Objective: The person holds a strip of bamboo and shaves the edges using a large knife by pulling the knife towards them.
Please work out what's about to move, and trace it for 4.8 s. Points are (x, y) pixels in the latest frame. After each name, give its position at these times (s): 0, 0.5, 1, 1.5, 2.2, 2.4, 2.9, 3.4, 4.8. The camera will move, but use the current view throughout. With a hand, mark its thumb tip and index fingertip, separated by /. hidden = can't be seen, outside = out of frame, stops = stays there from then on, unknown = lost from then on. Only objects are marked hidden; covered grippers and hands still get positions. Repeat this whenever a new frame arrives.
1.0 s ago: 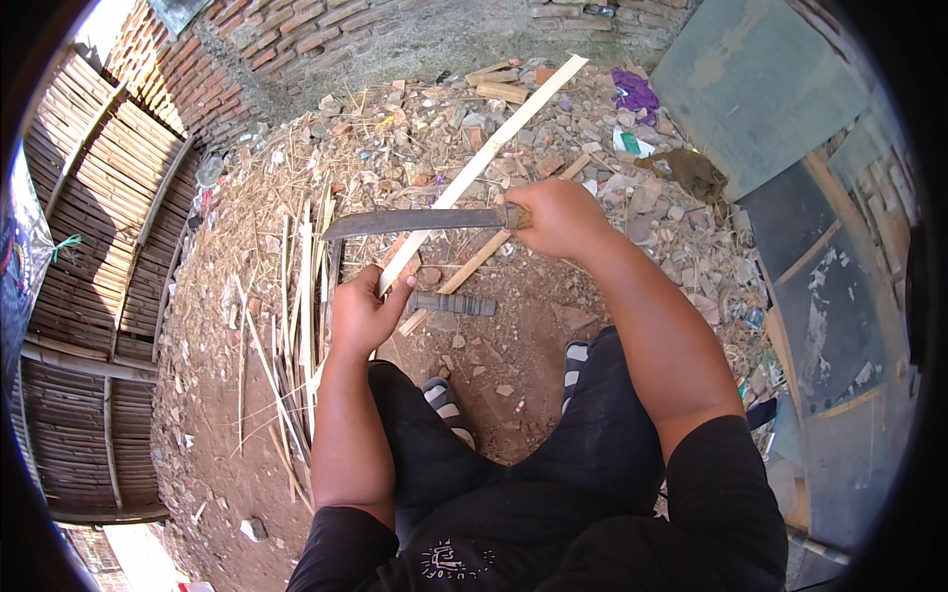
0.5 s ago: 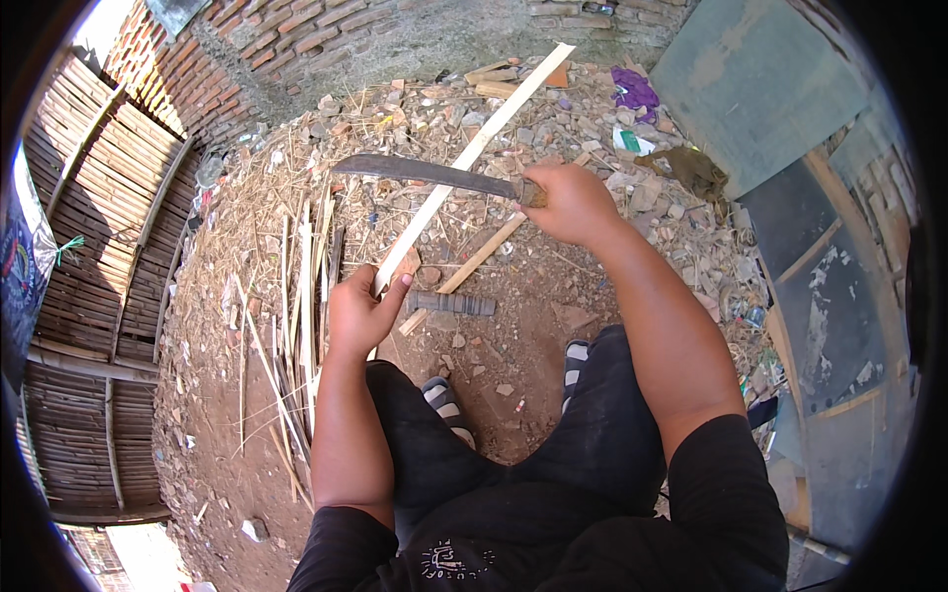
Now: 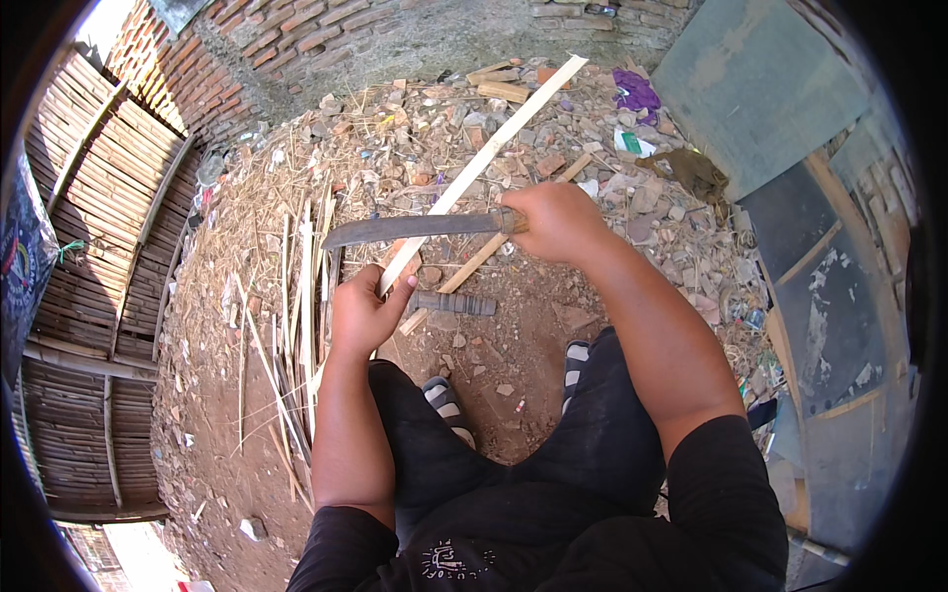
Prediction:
long pale bamboo strip: (461, 184) (451, 177) (459, 175) (459, 178) (458, 174) (461, 176) (457, 179) (449, 175) (442, 171)
large knife with wooden handle: (436, 225) (468, 154) (424, 236) (455, 166) (456, 166) (426, 230) (466, 158) (479, 141) (516, 99)
right hand: (519, 237)/(513, 216) (533, 195)/(540, 172) (513, 240)/(503, 222) (526, 207)/(533, 186) (529, 207)/(529, 182) (515, 233)/(509, 217) (536, 195)/(537, 172) (548, 186)/(550, 160) (564, 167)/(579, 150)

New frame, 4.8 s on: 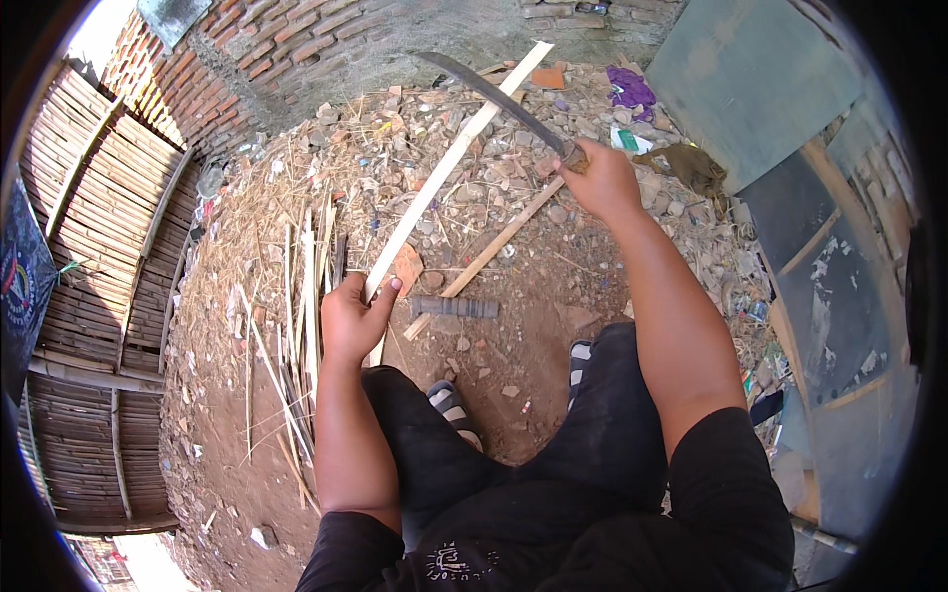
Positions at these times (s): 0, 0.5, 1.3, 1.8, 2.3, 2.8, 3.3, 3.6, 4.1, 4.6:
long pale bamboo strip: (437, 178) (454, 182) (448, 187) (446, 176) (447, 183) (449, 181) (452, 185) (463, 182) (448, 187) (483, 204)
large knife with wooden handle: (507, 102) (427, 242) (437, 212) (441, 181) (516, 107) (478, 144) (457, 168) (489, 118) (496, 113) (581, 100)
left hand: (397, 283)/(369, 305) (407, 287)/(384, 302) (401, 284)/(372, 305) (402, 279)/(374, 300) (404, 280)/(373, 304) (407, 283)/(379, 301) (409, 290)/(383, 307) (418, 290)/(389, 307) (409, 290)/(384, 307) (432, 303)/(398, 309)
right hand: (558, 168)/(571, 150) (517, 229)/(510, 215) (521, 220)/(510, 194) (523, 211)/(521, 190) (559, 169)/(575, 150) (540, 196)/(542, 174) (535, 200)/(534, 177) (545, 178)/(553, 154) (530, 178)/(548, 164) (529, 151)/(535, 156)

